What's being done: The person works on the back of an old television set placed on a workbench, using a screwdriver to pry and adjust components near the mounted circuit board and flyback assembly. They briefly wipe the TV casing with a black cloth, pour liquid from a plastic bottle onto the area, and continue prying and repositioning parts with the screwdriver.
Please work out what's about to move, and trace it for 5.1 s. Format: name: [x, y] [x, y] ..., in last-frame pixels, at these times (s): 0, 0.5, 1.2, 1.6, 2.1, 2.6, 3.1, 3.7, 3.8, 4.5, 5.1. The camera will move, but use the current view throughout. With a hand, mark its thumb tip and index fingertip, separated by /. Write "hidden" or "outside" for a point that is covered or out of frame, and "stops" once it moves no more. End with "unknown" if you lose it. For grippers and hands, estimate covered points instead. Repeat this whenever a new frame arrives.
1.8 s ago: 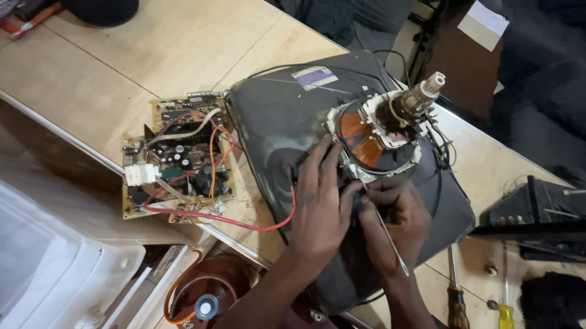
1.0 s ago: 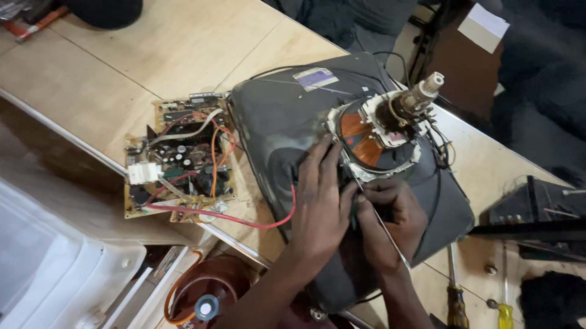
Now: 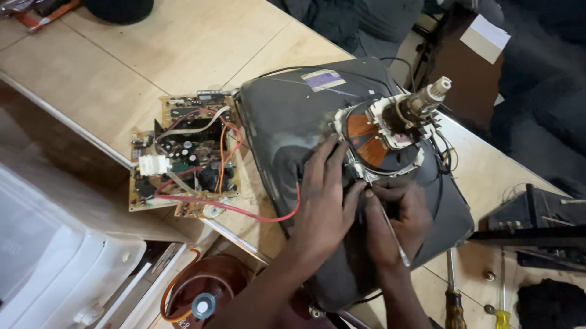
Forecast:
thin metal prying tool: [388, 225] [386, 228] [386, 228] [385, 229] [388, 225] [380, 215] [380, 215] [397, 236] [399, 237] [382, 239] [377, 232]
right hand: [370, 197]/[377, 198] [367, 197]/[376, 197] [365, 198]/[371, 195] [367, 189]/[370, 191] [370, 192]/[375, 191] [364, 193]/[368, 191] [364, 192]/[369, 190] [381, 204]/[386, 207] [382, 202]/[388, 204] [375, 206]/[379, 211] [363, 205]/[372, 207]

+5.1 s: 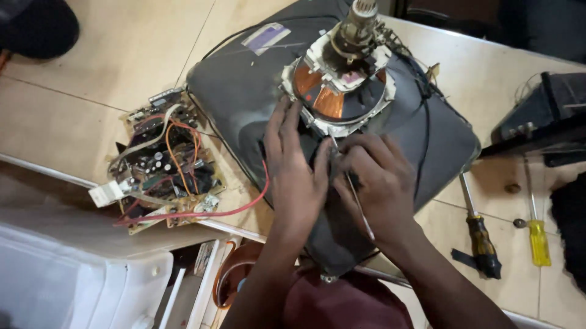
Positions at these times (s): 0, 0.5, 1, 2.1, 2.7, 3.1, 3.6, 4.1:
thin metal prying tool: [353, 192] [362, 193] [367, 197] [556, 226] [549, 217] hidden hidden hidden
black cloth: [570, 228] [570, 228] [570, 228] [570, 228] [570, 228] [570, 228] outside outside
left hand: [333, 142]/[301, 105] [333, 144]/[300, 105] [334, 142]/[300, 103] [400, 170]/[370, 138] [555, 281]/[570, 258] outside [555, 292]/[558, 253] outside/[584, 254]
right hand: [330, 167]/[342, 167] [341, 162]/[349, 165] [343, 161]/[354, 170] [527, 199]/[509, 192] [551, 247]/[532, 223] outside outside outside

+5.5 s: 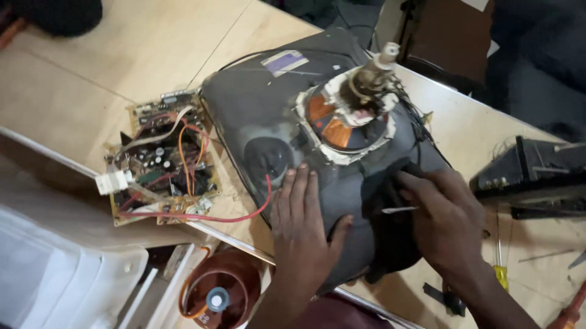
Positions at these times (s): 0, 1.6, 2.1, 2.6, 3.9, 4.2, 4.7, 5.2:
thin metal prying tool: [400, 210] hidden hidden hidden [315, 243] stops
black cloth: [396, 219] [410, 239] stops
clear plastic bottle with white cap: hidden hidden [397, 256] [376, 207] [442, 194] [450, 191] [453, 190] [447, 191]
left hand: [350, 217]/[313, 173] [485, 309]/[487, 299] [369, 229]/[368, 207] [329, 160]/[328, 136] [310, 247]/[314, 227] [307, 252]/[316, 230] stops
right hand: [409, 196]/[403, 175] [551, 258]/[565, 261] [382, 273]/[407, 211] [361, 191]/[373, 147] [416, 166]/[406, 155] [427, 182]/[415, 174] [424, 163]/[415, 155] [413, 169]/[407, 150]

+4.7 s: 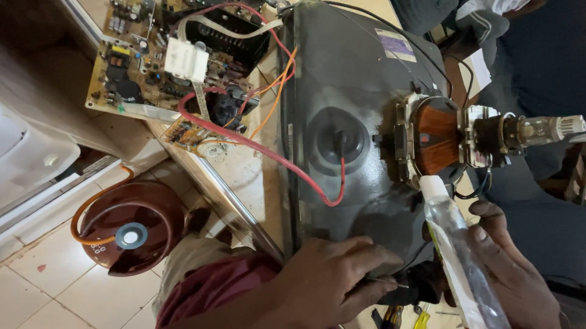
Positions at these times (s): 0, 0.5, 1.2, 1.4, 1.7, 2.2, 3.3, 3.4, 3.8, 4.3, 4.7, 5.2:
thin metal prying tool: [392, 283] [391, 281] [396, 295] [393, 291] [396, 295] hidden hidden hidden hidden [428, 302] [355, 228] [369, 241]
clear plastic bottle with white cap: [457, 256] [456, 256] [432, 257] [427, 257] [425, 256] hidden outside outside hidden hidden hidden hidden
left hand: [388, 287]/[393, 262] [393, 287]/[399, 264] [399, 304]/[409, 279] [394, 302]/[401, 278] [400, 304]/[406, 280] [408, 311]/[417, 292] [312, 273]/[325, 261] [319, 274]/[320, 262] [412, 315]/[404, 301] [457, 302]/[459, 290] [358, 245]/[366, 248] [365, 260]/[377, 263]
right hand: [478, 233]/[464, 219] [472, 235]/[467, 213] [455, 250]/[472, 223] [443, 242]/[467, 221] [439, 245]/[468, 219] unknown

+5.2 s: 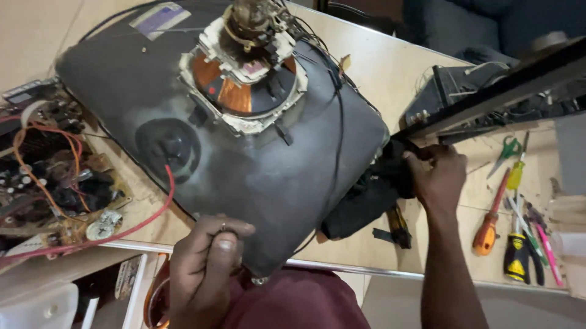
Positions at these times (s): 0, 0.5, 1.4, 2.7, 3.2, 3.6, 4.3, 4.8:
black cloth: [375, 190] [380, 210] [305, 179] [305, 188] [305, 193] [310, 200] [327, 195] [317, 196]
left hand: [228, 245]/[249, 236] [354, 248]/[350, 223] [261, 192]/[246, 164] stops
right hand: [408, 159]/[424, 161] [469, 167]/[456, 179] [286, 147]/[250, 126] [277, 135]/[262, 125] [253, 146]/[228, 124] [268, 148]/[236, 127] [271, 153]/[241, 127] [284, 153]/[252, 128]

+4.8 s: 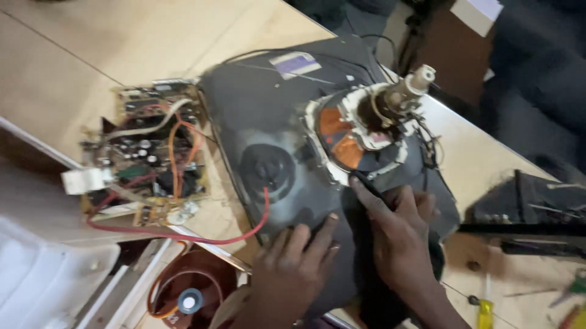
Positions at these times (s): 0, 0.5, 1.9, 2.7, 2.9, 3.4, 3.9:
black cloth: [385, 265] [409, 262] [418, 284] [440, 315] [441, 309] [430, 278] [436, 284]
left hand: [328, 244]/[328, 214] [328, 245]/[329, 214] [326, 244]/[329, 213] [370, 308]/[372, 301] [375, 270]/[368, 257] [413, 157]/[389, 100] [410, 153]/[383, 97]
right hand: [366, 214]/[346, 183] [347, 207]/[329, 172] [432, 270]/[436, 262] [389, 328]/[402, 280] [422, 269]/[425, 247] [407, 183]/[399, 171] [410, 186]/[405, 177]

